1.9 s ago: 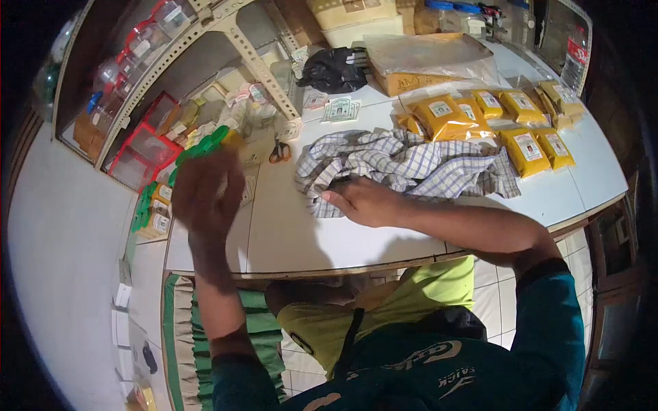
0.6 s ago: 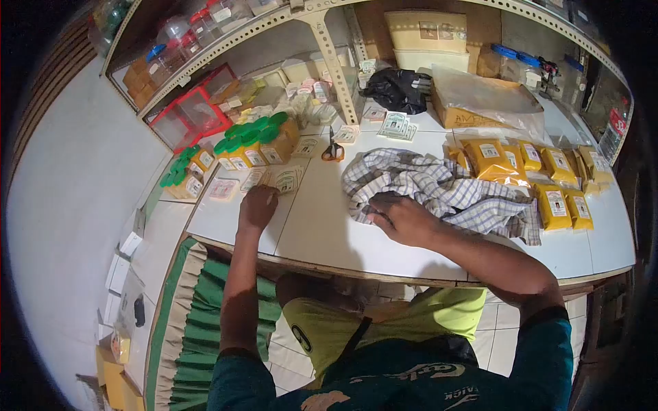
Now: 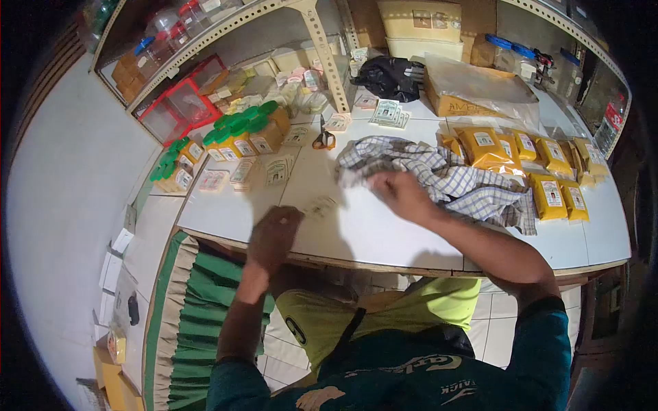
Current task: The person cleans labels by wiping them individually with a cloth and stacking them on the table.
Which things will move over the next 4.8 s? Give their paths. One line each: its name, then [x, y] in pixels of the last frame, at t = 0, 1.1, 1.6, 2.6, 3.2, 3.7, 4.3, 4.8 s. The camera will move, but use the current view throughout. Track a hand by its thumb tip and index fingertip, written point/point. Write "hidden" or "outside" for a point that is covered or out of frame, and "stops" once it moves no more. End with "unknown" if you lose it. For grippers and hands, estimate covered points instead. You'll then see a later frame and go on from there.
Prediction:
checkered cloth: [432, 177] [417, 189] [423, 188] [440, 179] [443, 178] [434, 178] [433, 177] [442, 180]
green printed label: [321, 209] hidden [352, 234] [363, 213] [387, 112] stops
green printed label: [277, 172] [277, 172] [277, 172] [277, 172] [277, 172] [277, 172] [276, 169] [306, 183]
left hand: [291, 223]/[296, 215] [336, 261]/[337, 241] [336, 256]/[337, 238] [329, 226]/[337, 216] [369, 125]/[370, 123] [274, 185]/[275, 178] [267, 179]/[264, 178] [293, 203]/[292, 195]
right hand: [375, 185]/[372, 185] [345, 262]/[345, 225] [348, 257]/[349, 218] [364, 194]/[369, 200] [364, 204]/[368, 196] [360, 210]/[364, 193] [364, 210]/[363, 193] [372, 171]/[372, 180]

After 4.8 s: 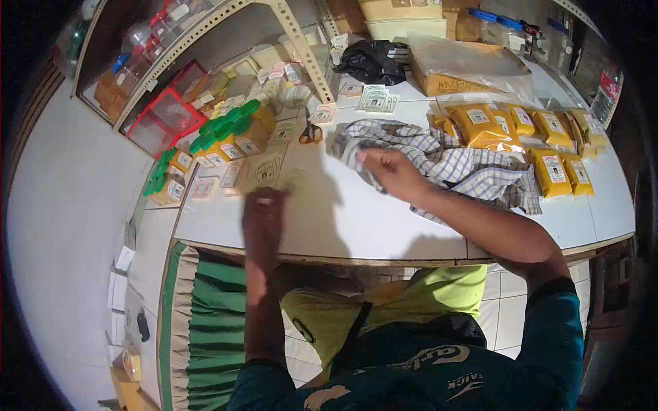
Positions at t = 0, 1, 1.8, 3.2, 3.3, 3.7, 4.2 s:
checkered cloth: [437, 164] [418, 168] [424, 168] [439, 162] [440, 163] [429, 162] [431, 163]
green printed label: [294, 182] [338, 222] [342, 220] [379, 100] stops
left hand: [283, 203]/[281, 196] [356, 260]/[339, 232] [355, 262]/[342, 230] [356, 116]/[364, 109] [328, 121]/[335, 113] [259, 188]/[260, 180] [255, 190]/[255, 187]
right hand: [360, 162]/[362, 172] [343, 233]/[335, 207] [349, 235]/[341, 209] [357, 196]/[356, 174] [356, 197]/[357, 179] [354, 199]/[353, 176] [359, 185]/[358, 176]

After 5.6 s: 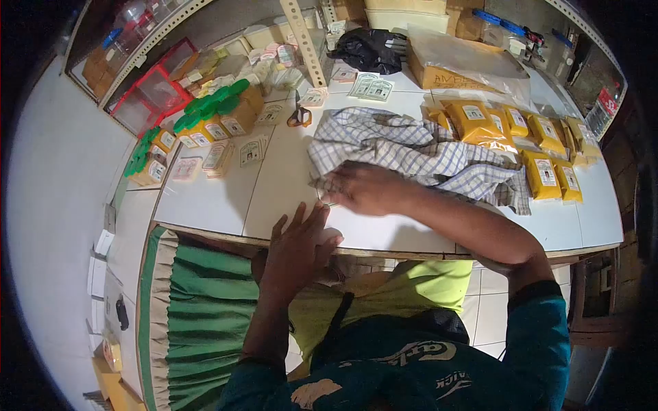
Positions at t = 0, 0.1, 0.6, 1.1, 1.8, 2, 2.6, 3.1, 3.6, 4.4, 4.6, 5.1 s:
checkered cloth: [413, 154] [409, 158] [410, 157] [424, 155] [432, 156] [431, 155] [423, 154] [423, 154] [424, 154] [407, 160] [401, 159] [401, 161]
green printed label: [327, 200] [327, 199] [330, 195] [332, 190] [278, 44] [372, 25] [376, 89] stops
left hand: [338, 240]/[324, 211] [337, 241]/[323, 212] [336, 239]/[323, 214] [326, 229]/[324, 208] [259, 58]/[258, 46] [340, 44]/[341, 38] [253, 152]/[255, 138] [245, 161]/[245, 159] [246, 159]/[244, 154] [325, 250]/[321, 230] [334, 250]/[324, 226] [336, 252]/[325, 221]
right hand: [326, 209]/[326, 187] [324, 220]/[324, 194] [326, 220]/[328, 188] [337, 184]/[341, 162] [338, 177]/[342, 156] [339, 179]/[343, 157] [340, 187]/[340, 163] [340, 183]/[341, 158] [341, 183]/[342, 159] [326, 219]/[315, 211] [323, 221]/[316, 207] [326, 217]/[344, 219]

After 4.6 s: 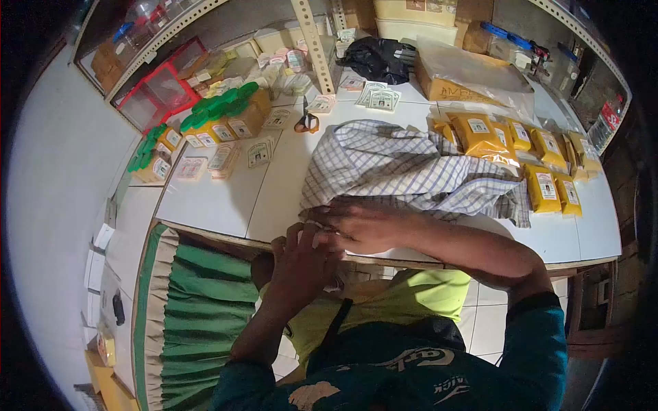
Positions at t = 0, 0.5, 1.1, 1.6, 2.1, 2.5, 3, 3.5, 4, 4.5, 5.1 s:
checkered cloth: [406, 170] [406, 171] [416, 171] [426, 165] [434, 167] [436, 165] [433, 167] [430, 167] [438, 171] [415, 167] [416, 165]
green printed label: hidden hidden [330, 214] [336, 200] [361, 99] [376, 35] [378, 98] stops
green printed label: [258, 153] [258, 153] [258, 153] [258, 153] [258, 153] [259, 153] [260, 153] [260, 153] [322, 184] [332, 210] [339, 205]
left hand: [337, 256]/[328, 233] [339, 258]/[329, 227] [342, 259]/[332, 224] [327, 233]/[327, 214] [298, 198]/[307, 181] [349, 69]/[355, 60] [272, 141]/[281, 128] [251, 165]/[252, 164] [290, 203]/[294, 190] [347, 246]/[334, 218] [353, 252]/[333, 226]
right hand: [328, 228]/[321, 213] [331, 223]/[348, 226] [341, 224]/[336, 211] [350, 183]/[355, 183] [351, 176]/[358, 184] [350, 185]/[353, 179] [350, 187]/[352, 181] [351, 189]/[351, 174] [363, 143]/[357, 150] [340, 211]/[333, 199] [343, 217]/[339, 207]

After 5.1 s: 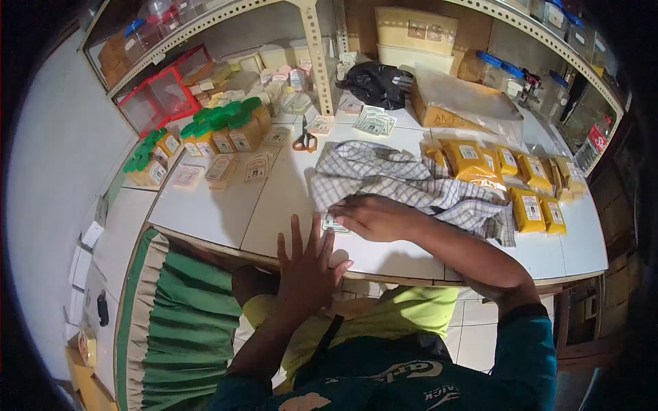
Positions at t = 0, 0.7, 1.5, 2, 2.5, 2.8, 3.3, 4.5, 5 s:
checkered cloth: [409, 187] [420, 188] [426, 187] [424, 187] [421, 188] [429, 194] [404, 193] [422, 189] [423, 187]
green printed label: [334, 222] [338, 218] [363, 36] [377, 122] stops
red printed label: [220, 169] [220, 169] [220, 169] [223, 164] [226, 160] [318, 207] hidden [336, 213] [314, 84]
left hand: [346, 267]/[328, 242] [339, 258]/[327, 232] [335, 70]/[339, 59] [279, 158]/[285, 148] [249, 176]/[249, 170] [297, 222]/[301, 210] [334, 261]/[324, 238] [321, 231]/[327, 216] [315, 96]/[318, 86]
right hand: [339, 233]/[335, 224] [349, 208]/[343, 200] [349, 203]/[346, 185] [348, 205]/[345, 185] [349, 201]/[346, 184] [361, 165]/[361, 173] [332, 230]/[326, 221] [354, 194]/[346, 184] [353, 191]/[346, 185]

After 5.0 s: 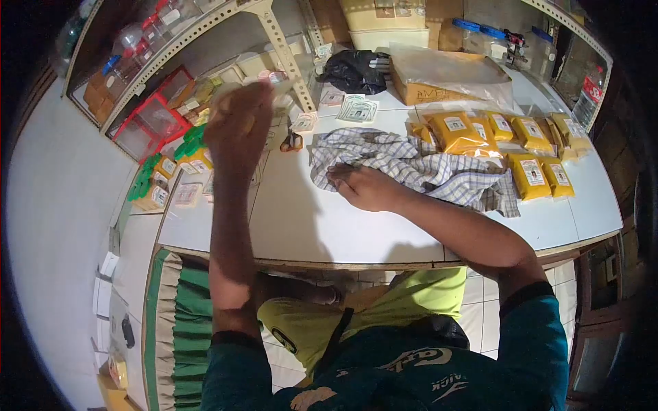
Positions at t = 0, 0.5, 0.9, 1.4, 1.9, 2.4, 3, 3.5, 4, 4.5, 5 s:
checkered cloth: [411, 167] [418, 167] [407, 168] [412, 169] [394, 174] [392, 177] [384, 169] [385, 175] [396, 166] [402, 167] [408, 170]
red printed label: [276, 87] [353, 107] [353, 107] [353, 107] [353, 107] [353, 107] [353, 107] [353, 107] [353, 107] [353, 107] hidden
green printed label: [247, 175] [248, 175] [249, 174] [276, 201] [325, 226] [324, 225] [324, 224] [328, 223] [333, 221] [347, 158] [357, 109]
left hand: [273, 101]/[272, 91] [292, 144]/[299, 133] [249, 191]/[248, 184] [270, 213]/[273, 205] [330, 259]/[325, 245] [329, 259]/[326, 243] [331, 260]/[325, 238] [328, 261]/[325, 243] [321, 243]/[325, 230] [275, 160]/[276, 148] [300, 151]/[305, 141]
right hand: [340, 183]/[334, 178] [339, 186]/[336, 181] [339, 188]/[333, 179] [337, 179]/[339, 177] [325, 241]/[316, 215] [327, 248]/[323, 214] [333, 248]/[324, 214] [332, 252]/[327, 213] [332, 212]/[329, 192] [332, 192]/[342, 198] [334, 206]/[336, 194]

